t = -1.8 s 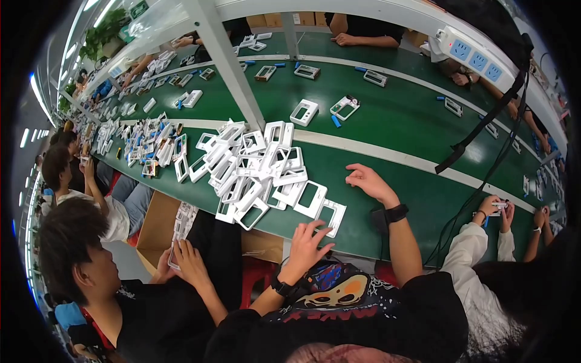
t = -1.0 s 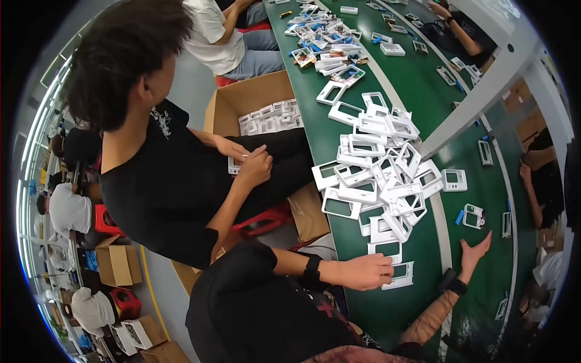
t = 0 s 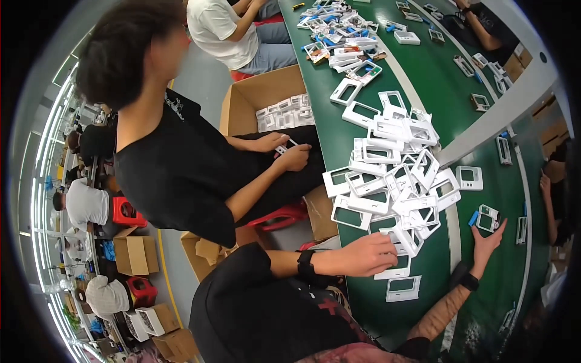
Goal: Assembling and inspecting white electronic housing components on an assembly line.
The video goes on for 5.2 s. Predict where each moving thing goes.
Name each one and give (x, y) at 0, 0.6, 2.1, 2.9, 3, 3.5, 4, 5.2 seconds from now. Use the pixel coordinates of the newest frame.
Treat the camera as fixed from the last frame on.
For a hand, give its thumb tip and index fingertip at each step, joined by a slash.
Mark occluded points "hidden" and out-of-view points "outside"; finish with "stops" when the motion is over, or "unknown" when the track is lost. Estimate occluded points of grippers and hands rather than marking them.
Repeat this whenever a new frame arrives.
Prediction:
white housing with circuit board and wired blue battery: (488, 219) (485, 212) (493, 262) (492, 261) (500, 264) (491, 285) (492, 292) (502, 321)
left hand: (385, 269)/(393, 266) (385, 257)/(393, 255) (505, 231)/(504, 242) (502, 240)/(500, 243) (503, 240)/(501, 243) (504, 248)/(502, 263) (504, 256)/(502, 269) (381, 291)/(428, 280)
right hand: (477, 228)/(506, 218) (473, 218)/(504, 210) (467, 264)/(513, 252) (461, 266)/(506, 243) (467, 269)/(520, 260) (455, 297)/(513, 265) (449, 301)/(508, 266) (473, 299)/(522, 311)

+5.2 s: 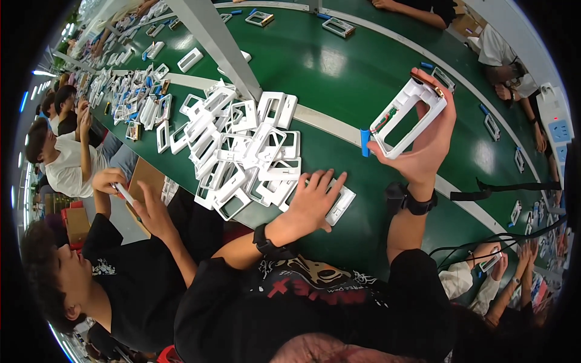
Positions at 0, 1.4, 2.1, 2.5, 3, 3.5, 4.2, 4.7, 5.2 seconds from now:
white housing with circuit board and wired blue battery: (407, 118) (418, 121) (435, 116) (435, 109) (421, 78) (417, 80) (402, 80) (374, 94) (378, 98)
white plastic housing cover frame: (337, 203) (347, 165) (373, 131) (376, 126) (359, 103) (358, 99) (342, 115) (338, 111) (338, 101)
left hand: (326, 224)/(343, 175) (351, 198)/(350, 136) (367, 166)/(372, 91) (371, 160)/(374, 96) (367, 142)/(351, 73) (366, 138)/(349, 74) (346, 127)/(344, 92) (341, 110)/(345, 91) (344, 92)/(338, 78)
right hand: (367, 144)/(437, 80) (385, 146)/(446, 84) (395, 130)/(460, 87) (394, 120)/(462, 88) (376, 89)/(446, 53) (376, 96)/(444, 52) (378, 94)/(421, 54) (353, 123)/(378, 54) (360, 129)/(381, 57)

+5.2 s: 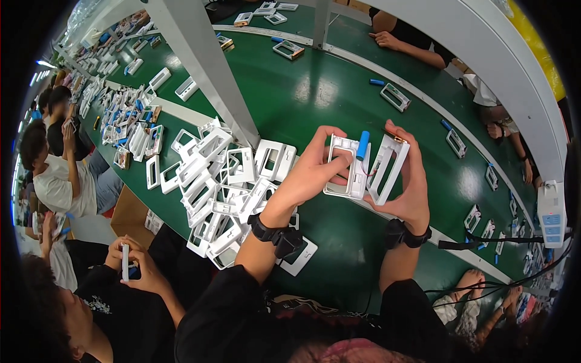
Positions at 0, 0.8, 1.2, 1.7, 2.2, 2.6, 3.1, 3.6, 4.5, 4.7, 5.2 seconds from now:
white housing with circuit board and wired blue battery: (387, 169) (394, 166) (393, 160) (400, 157) (391, 164) (399, 163) (400, 167) (401, 169) (392, 173) (384, 174) (386, 171)
white plastic housing cover frame: (347, 168) (344, 158) (343, 153) (354, 154) (351, 152) (350, 157) (350, 164) (351, 164) (348, 164) (350, 167) (346, 165)
left hand: (352, 158)/(345, 138) (356, 158)/(344, 128) (349, 148)/(334, 121) (365, 163)/(346, 124) (364, 159)/(339, 119) (363, 166)/(348, 123) (363, 173)/(358, 135) (362, 171)/(355, 137) (360, 162)/(343, 122) (360, 166)/(341, 120) (358, 164)/(345, 125)
right hand: (365, 197)/(395, 126) (360, 193)/(413, 123) (356, 185)/(415, 124) (363, 177)/(423, 123) (359, 187)/(414, 126) (364, 183)/(421, 127) (362, 188)/(418, 126) (364, 189)/(420, 126) (367, 188)/(408, 127) (368, 190)/(392, 133) (369, 188)/(395, 130)

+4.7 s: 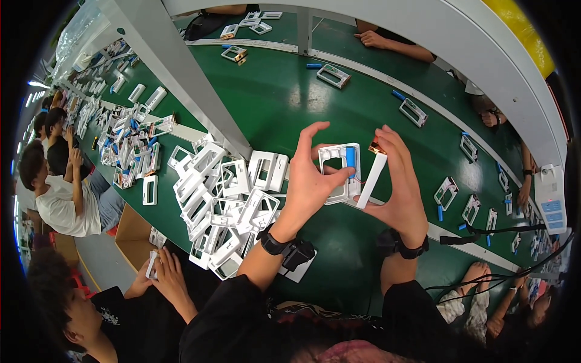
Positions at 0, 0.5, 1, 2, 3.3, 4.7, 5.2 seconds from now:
white housing with circuit board and wired blue battery: (372, 176) (374, 174) (375, 175) (362, 182) (343, 180) (359, 185) (365, 185)
white plastic housing cover frame: (340, 172) (335, 171) (337, 172) (335, 168) (337, 159) (350, 163) (337, 175)
left hand: (349, 170)/(328, 128) (347, 169)/(332, 132) (348, 166)/(332, 129) (348, 168)/(324, 122) (353, 168)/(335, 124) (355, 171)/(353, 142) (352, 173)/(348, 139)
right hand: (359, 192)/(376, 138) (359, 191)/(379, 134) (355, 195)/(380, 133) (357, 199)/(362, 142) (354, 201)/(344, 148) (361, 206)/(359, 151) (352, 206)/(369, 145)

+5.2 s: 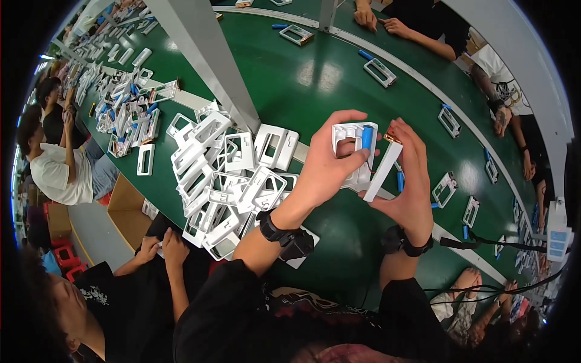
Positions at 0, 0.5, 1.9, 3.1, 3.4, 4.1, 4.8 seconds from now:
white housing with circuit board and wired blue battery: (383, 169) (378, 170) (360, 173) (363, 163) (364, 160) (374, 158) (377, 165)
white plastic housing cover frame: (353, 154) (363, 159) (372, 176) (375, 173) (377, 170) (386, 167) (373, 169)
left hand: (370, 154)/(368, 116) (356, 129)/(368, 119) (352, 132)/(378, 127) (377, 157)/(370, 130) (372, 155)/(364, 130) (379, 166)/(377, 124) (367, 145)/(376, 123)
right hand: (365, 190)/(393, 125) (374, 189)/(387, 130) (361, 192)/(368, 141) (361, 188)/(375, 139) (362, 188)/(376, 139) (365, 183)/(392, 131) (357, 186)/(403, 126)

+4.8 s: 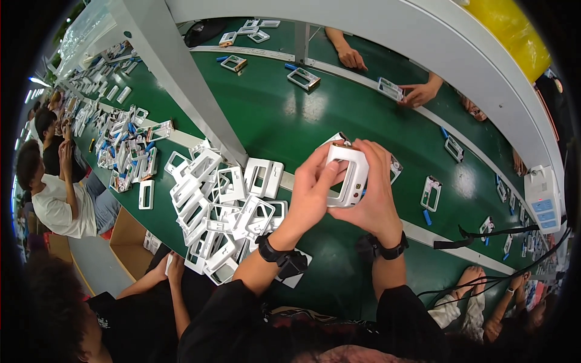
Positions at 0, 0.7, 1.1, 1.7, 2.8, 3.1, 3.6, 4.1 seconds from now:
white housing with circuit board and wired blue battery: (347, 176) (333, 175) (334, 178) (345, 185) (343, 184) (341, 185) (342, 192) (340, 187)
white plastic housing cover frame: (344, 180) (333, 178) (334, 181) (340, 186) (338, 184) (336, 185) (347, 193) (339, 189)
left hand: (335, 160)/(342, 141) (317, 152)/(331, 142) (316, 145)/(345, 143) (325, 149)/(353, 144) (320, 151)/(353, 149) (318, 150)/(353, 149) (326, 160)/(353, 153) (343, 175)/(343, 153)
right hand: (334, 199)/(359, 137) (326, 211)/(368, 138) (331, 212)/(354, 147) (343, 213)/(351, 152) (337, 215)/(352, 149) (336, 216)/(348, 150) (342, 215)/(348, 156) (340, 212)/(353, 151)

